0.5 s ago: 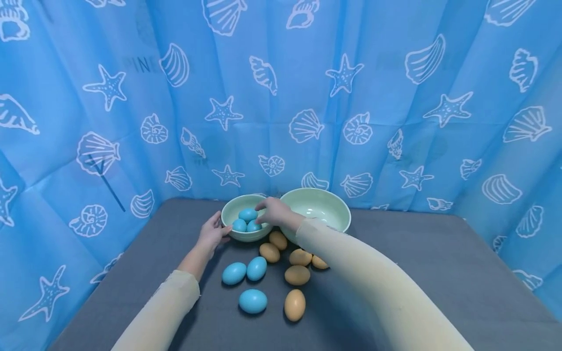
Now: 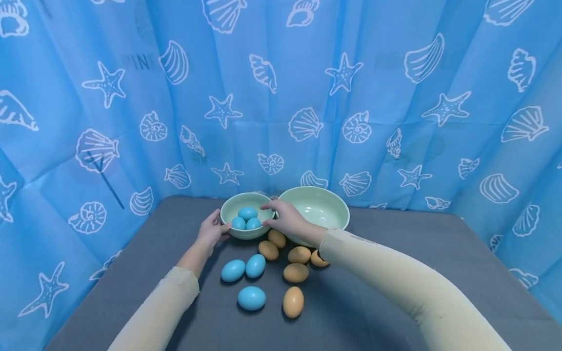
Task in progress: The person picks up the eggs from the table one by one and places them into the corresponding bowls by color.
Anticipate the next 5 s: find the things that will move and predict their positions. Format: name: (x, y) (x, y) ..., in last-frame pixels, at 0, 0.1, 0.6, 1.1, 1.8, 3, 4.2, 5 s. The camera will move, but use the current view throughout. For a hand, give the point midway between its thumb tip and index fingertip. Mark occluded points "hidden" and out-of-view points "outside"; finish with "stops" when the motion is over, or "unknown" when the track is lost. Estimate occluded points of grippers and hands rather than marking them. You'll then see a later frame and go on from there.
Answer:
blue egg: (256, 266) (256, 266) (256, 266) (256, 266) (256, 266) (258, 262) (255, 222) (247, 221)
right hand: (265, 216) (265, 221) (265, 245) (262, 258) (257, 264) (261, 262) (257, 221) (251, 218)

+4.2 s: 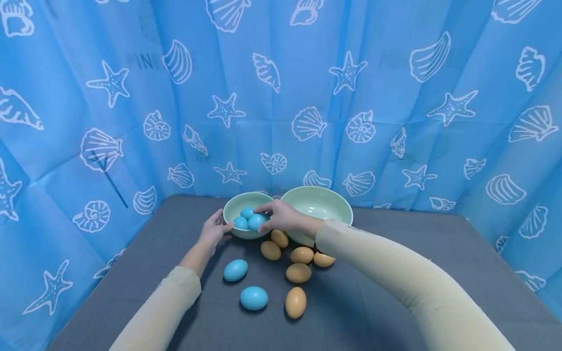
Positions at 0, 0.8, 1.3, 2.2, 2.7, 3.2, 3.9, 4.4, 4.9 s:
blue egg: (257, 222) (249, 221) (246, 217) (256, 212) (260, 213) stops
right hand: (260, 221) (254, 218) (250, 216) (254, 223) (253, 224) (256, 218) (260, 252) (260, 280) (259, 291)

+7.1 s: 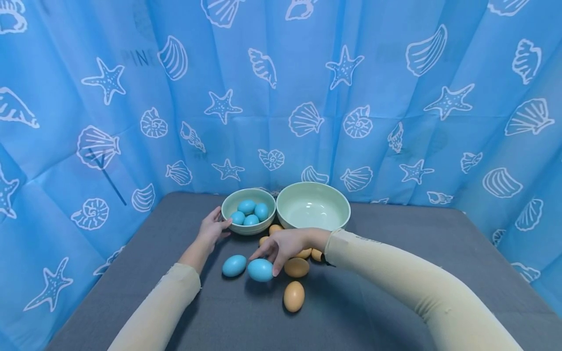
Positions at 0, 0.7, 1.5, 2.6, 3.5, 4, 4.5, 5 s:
blue egg: (260, 270) (261, 252) (260, 225) (254, 206) stops
right hand: (266, 267) (266, 249) (267, 223) (259, 206) (257, 205) (255, 205) (258, 204) (262, 200)

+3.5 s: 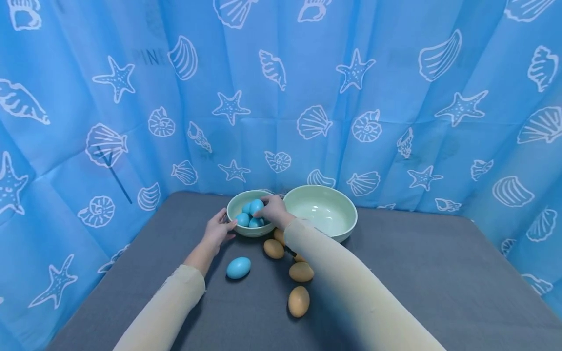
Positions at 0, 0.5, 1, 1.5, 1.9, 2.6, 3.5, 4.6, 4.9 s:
right hand: (262, 207) (260, 207) (264, 206) (268, 203) (264, 213) (248, 256) (238, 268) (245, 269) (249, 265)

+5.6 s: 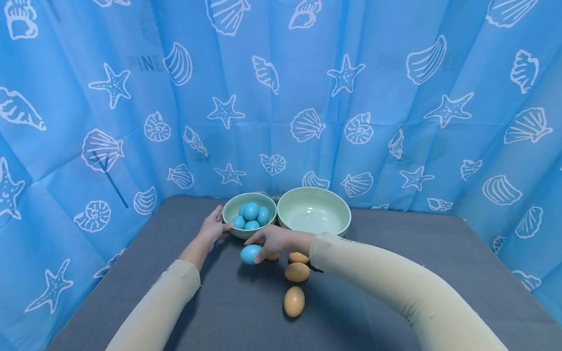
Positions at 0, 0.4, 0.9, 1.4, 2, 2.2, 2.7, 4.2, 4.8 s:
blue egg: (251, 254) (252, 245) (254, 229) (255, 219) (255, 219) (255, 219) (254, 220) (261, 218) (263, 218)
right hand: (254, 253) (255, 245) (258, 229) (259, 218) (260, 216) (260, 217) (260, 218) (264, 215) (286, 197)

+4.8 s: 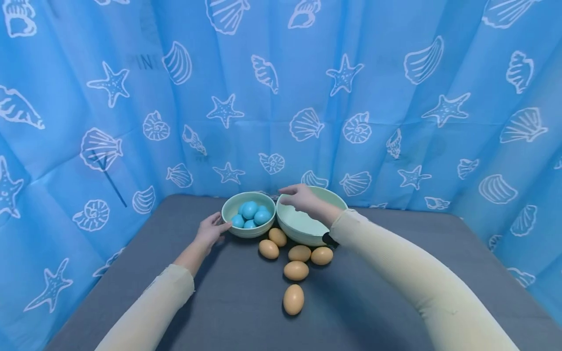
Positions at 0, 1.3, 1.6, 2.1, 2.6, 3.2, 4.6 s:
brown egg: (293, 299) (293, 299) (293, 299) (293, 299) (293, 299) (294, 301) (298, 246)
left hand: (230, 218) (255, 242) (267, 247) (274, 260) (299, 292) (308, 300) (307, 241)
right hand: (285, 196) (352, 208) stops

